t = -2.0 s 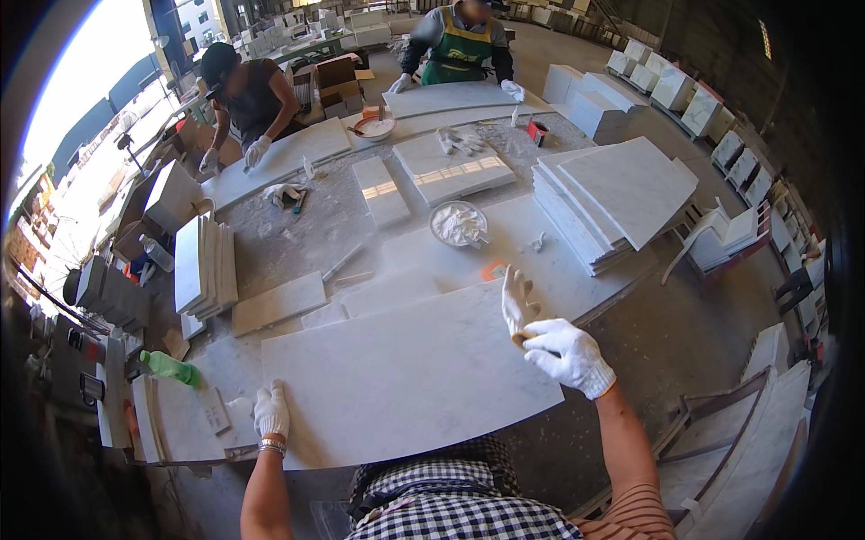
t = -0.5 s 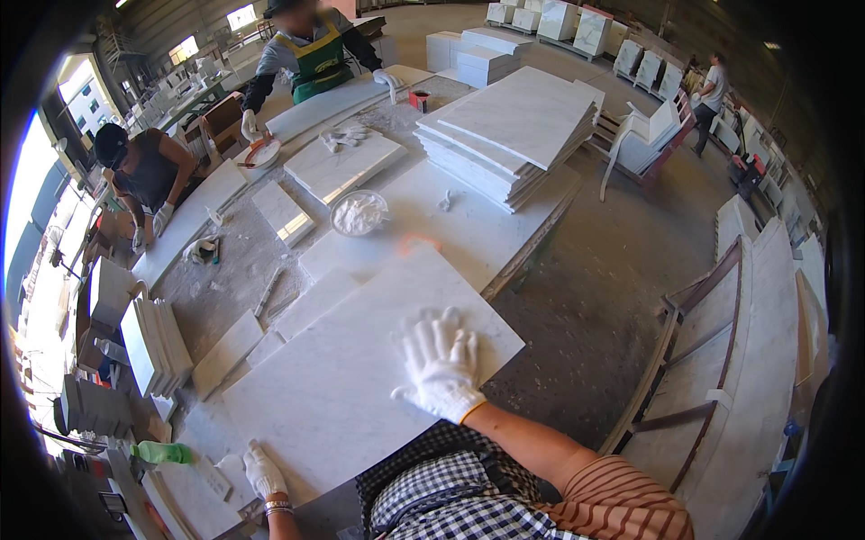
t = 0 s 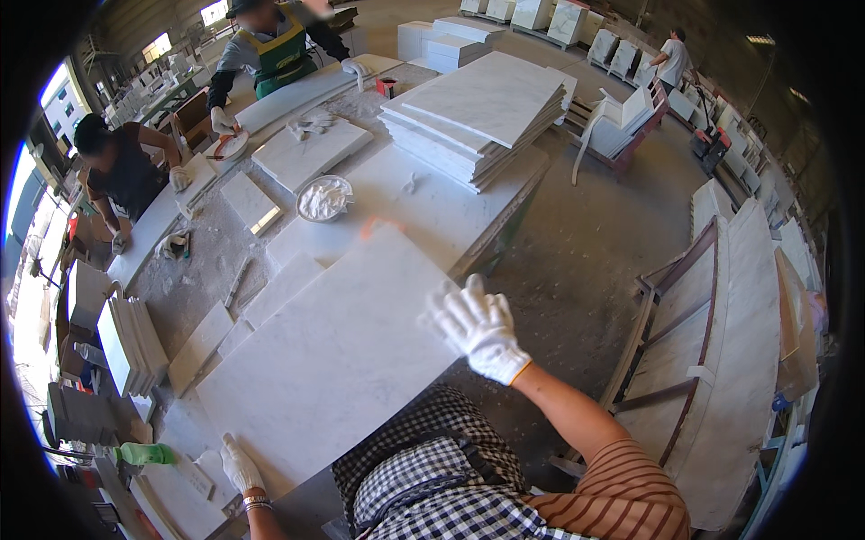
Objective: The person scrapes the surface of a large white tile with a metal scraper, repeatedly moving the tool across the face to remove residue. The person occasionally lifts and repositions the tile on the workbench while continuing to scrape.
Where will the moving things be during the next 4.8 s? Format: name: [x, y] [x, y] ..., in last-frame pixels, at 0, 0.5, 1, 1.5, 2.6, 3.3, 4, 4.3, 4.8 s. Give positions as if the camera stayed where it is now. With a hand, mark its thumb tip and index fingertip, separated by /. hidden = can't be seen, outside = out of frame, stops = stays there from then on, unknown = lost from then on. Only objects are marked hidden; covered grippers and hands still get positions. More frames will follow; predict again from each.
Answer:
large white marble tile: [328, 358] [318, 363] [325, 371] [320, 370] [307, 378] [327, 369] [344, 365] stops
loose white work glove: [453, 313] [452, 318] [380, 279] [226, 406] [257, 418] [491, 309] [434, 197] [441, 202] [441, 202]
left hand: [224, 435]/[229, 442] [230, 438]/[237, 447] [241, 436]/[254, 453] [236, 442]/[252, 448] [250, 522]/[273, 503] [227, 484]/[238, 472] [240, 474]/[247, 466] [248, 469]/[252, 468] [240, 477]/[225, 485]
right hand: [467, 331]/[440, 306] [444, 364]/[442, 309] [372, 319]/[359, 266] [235, 444]/[216, 422] [272, 473]/[238, 451] [484, 328]/[460, 309] [425, 238]/[432, 192] [413, 300]/[417, 252] [341, 338]/[334, 286]

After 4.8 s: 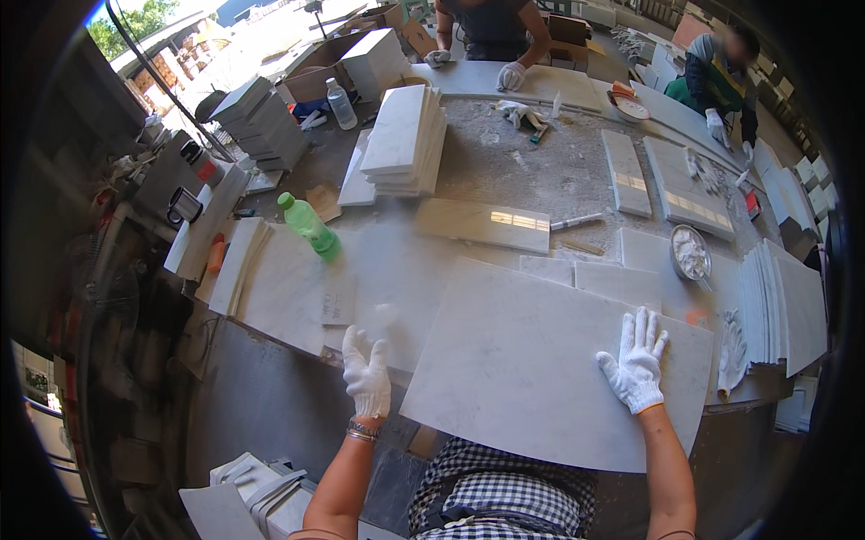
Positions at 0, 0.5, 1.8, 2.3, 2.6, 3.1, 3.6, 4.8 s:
small white glue bottle: [385, 317] [373, 318] [412, 329] [569, 289] [568, 291] [572, 289] [563, 295] [579, 305]
metal scraper blade: hidden hidden hidden hidden hidden [696, 279] [689, 308] [585, 379]
left hand: [380, 343]/[352, 329] [385, 317]/[378, 310] [403, 327]/[394, 313] [552, 296]/[546, 284] [551, 309]/[551, 283] [563, 311]/[556, 287] [561, 315]/[537, 274] [590, 399]/[591, 394]
right hand: [597, 357]/[631, 317] [409, 409]/[412, 349] [652, 421]/[688, 407] [628, 341]/[663, 317] [600, 357]/[624, 322] [701, 285]/[701, 278] [694, 330]/[695, 319] [705, 287]/[704, 278]

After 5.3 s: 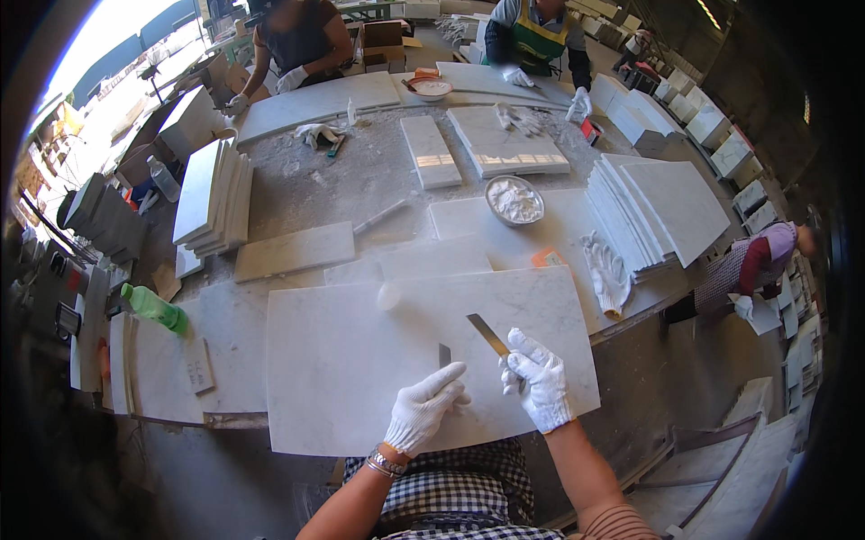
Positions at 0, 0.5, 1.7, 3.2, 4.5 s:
metal scraper blade: [445, 358] [406, 362] [453, 391] stops
metal scraper blade: [488, 336] [459, 391] [476, 394] [454, 400] [460, 388]
left hand: [459, 385]/[454, 362] [417, 363]/[427, 365] [448, 414]/[450, 417] [441, 422]/[442, 427] [440, 421]/[441, 423]
right hand: [509, 358]/[509, 337] [485, 410]/[485, 380] [487, 405]/[480, 389] [459, 415]/[458, 401] [466, 400]/[466, 389]

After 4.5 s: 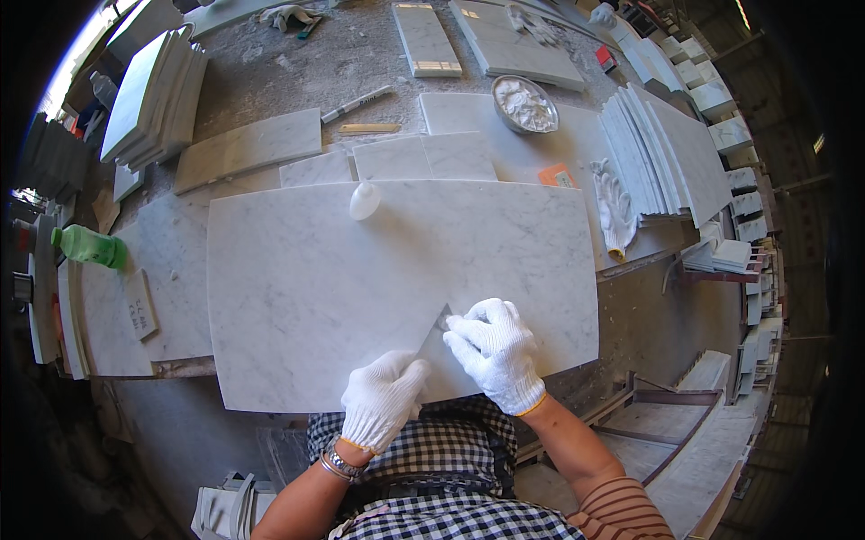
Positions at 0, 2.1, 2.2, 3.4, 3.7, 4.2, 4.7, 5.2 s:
metal scraper blade: [435, 331] [431, 336] [431, 336] [432, 334] [432, 333] [432, 332] [486, 349] [484, 340]
metal scraper blade: [447, 323] [465, 321] [462, 321] [452, 322] [443, 351] [435, 349] [454, 340] [443, 334]
left hand: [423, 363]/[422, 363] [418, 366]/[424, 376] [418, 364]/[423, 376] [416, 361]/[422, 372] [416, 360]/[422, 372] [419, 359]/[420, 374] [459, 375]/[462, 362] [446, 376]/[443, 357]
right hand: [453, 337]/[454, 324] [478, 325]/[479, 314] [475, 328]/[477, 316] [457, 350]/[458, 337] [454, 356]/[452, 344] [445, 353]/[446, 341] [474, 350]/[464, 335] [478, 334]/[464, 315]

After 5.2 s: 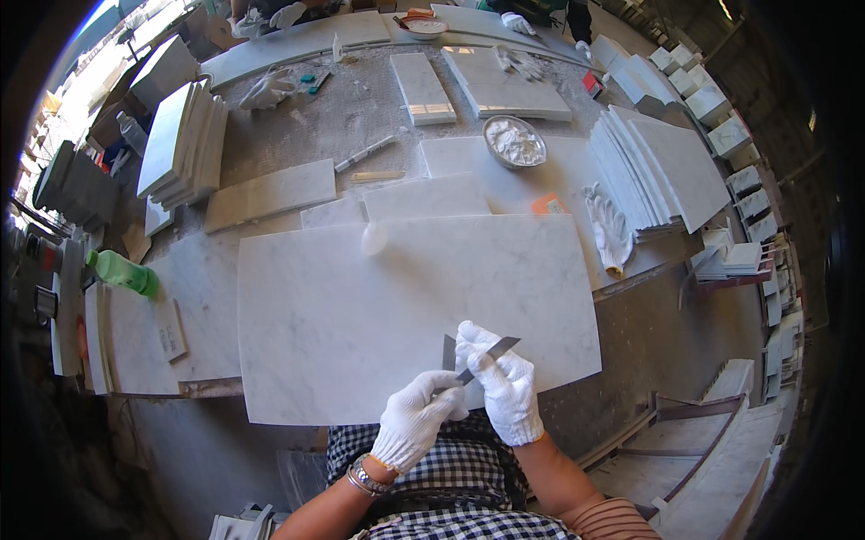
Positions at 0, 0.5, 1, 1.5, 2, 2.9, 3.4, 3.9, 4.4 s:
metal scraper blade: [488, 359] [455, 360] [435, 349] [436, 350] [435, 351] [436, 353] [449, 362] [434, 353] [436, 354]
metal scraper blade: [449, 354] [480, 338] [454, 357] [441, 361] [441, 362] [448, 339] [461, 336] [473, 329] [443, 357]
left hand: [453, 393]/[452, 377] [448, 394]/[446, 392] [432, 383]/[436, 392] [432, 386]/[434, 393] [431, 386]/[432, 393] [429, 386]/[430, 391] [433, 391]/[436, 398] [420, 384]/[430, 399] [422, 382]/[427, 398]
right hand: [480, 352]/[469, 337] [463, 348]/[458, 352] [467, 373]/[458, 354] [465, 379]/[448, 360] [464, 379]/[444, 362] [469, 356]/[457, 338] [469, 343]/[464, 328] [479, 345]/[475, 331] [464, 374]/[447, 359]

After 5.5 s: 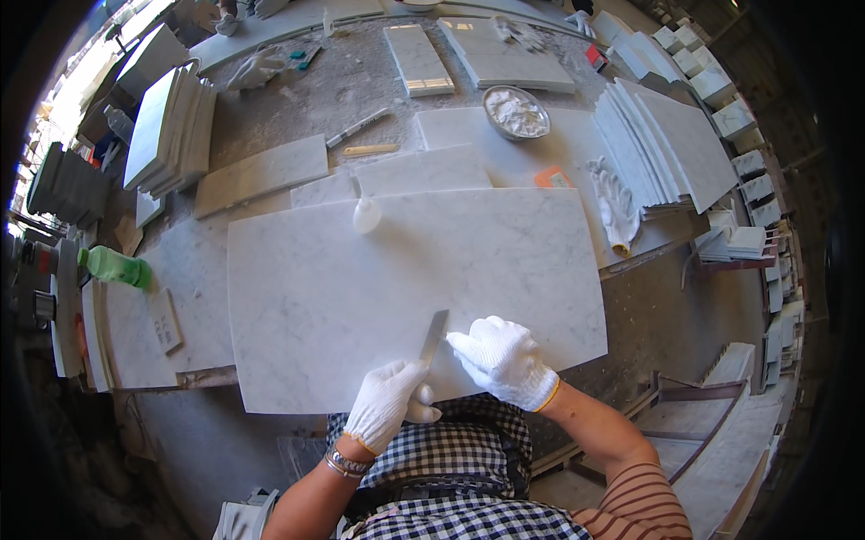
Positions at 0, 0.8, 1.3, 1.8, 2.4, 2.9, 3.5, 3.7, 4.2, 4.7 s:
small white glue bottle: [366, 215] [366, 215] [366, 215] [366, 215] [366, 215] [366, 215] [366, 215] [366, 215] [366, 215] [326, 231]
metal scraper blade: [434, 337] [434, 338] [494, 159] [492, 114] stops
metal scraper blade: [447, 336] [496, 283] [530, 279] [533, 285] [584, 279] [612, 348] [551, 360] [511, 385] [485, 386] [428, 387]
left hand: [422, 364]/[426, 380] [418, 366]/[423, 380] [479, 174]/[468, 195] [481, 123]/[467, 139] [523, 368]/[527, 315] [438, 331]/[413, 280] [533, 392]/[516, 361] [510, 395]/[508, 390] [462, 371]/[464, 366] [368, 235]/[329, 202]
right hand: [462, 361]/[449, 349] [501, 305]/[502, 294] [529, 296]/[535, 288] [531, 300]/[538, 291] [580, 289]/[578, 283] [617, 353]/[612, 340] [548, 377]/[553, 360] [507, 406]/[523, 379] [486, 405]/[499, 376] [431, 401]/[416, 392]

